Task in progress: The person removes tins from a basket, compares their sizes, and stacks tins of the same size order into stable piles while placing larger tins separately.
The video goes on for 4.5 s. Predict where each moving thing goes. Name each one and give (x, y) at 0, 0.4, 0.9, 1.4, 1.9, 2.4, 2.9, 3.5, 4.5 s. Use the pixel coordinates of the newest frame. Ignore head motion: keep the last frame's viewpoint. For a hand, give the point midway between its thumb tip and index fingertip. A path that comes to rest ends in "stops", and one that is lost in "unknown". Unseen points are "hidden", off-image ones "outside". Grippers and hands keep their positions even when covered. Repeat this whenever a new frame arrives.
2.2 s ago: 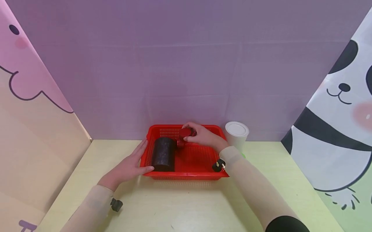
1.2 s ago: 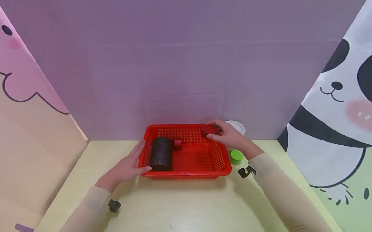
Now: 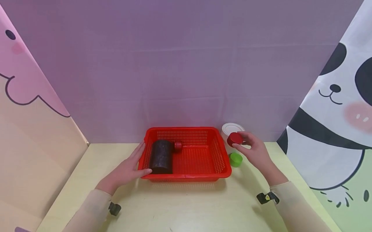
small red tin: (235, 140) (241, 147) (240, 153) (238, 153) (238, 153) (238, 153) (238, 153) (237, 154) hidden
right hand: (240, 138) (246, 145) (246, 150) (243, 151) (243, 151) (243, 151) (244, 150) (243, 144) (221, 137)

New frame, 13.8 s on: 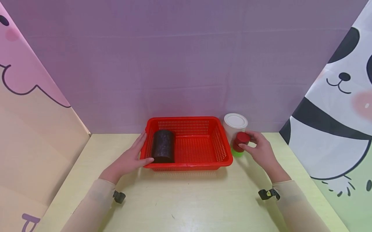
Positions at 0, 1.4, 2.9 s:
right hand: (247, 137) (247, 138) (224, 130)

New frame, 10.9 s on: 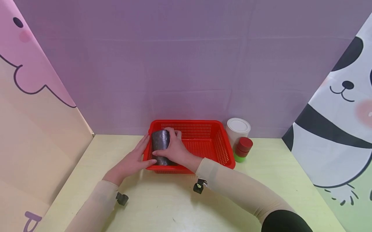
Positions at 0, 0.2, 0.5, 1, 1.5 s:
large black tin: (163, 148) (163, 147) (167, 144) (177, 139) (192, 134)
right hand: (167, 140) (168, 139) (173, 136) (184, 132) (200, 126)

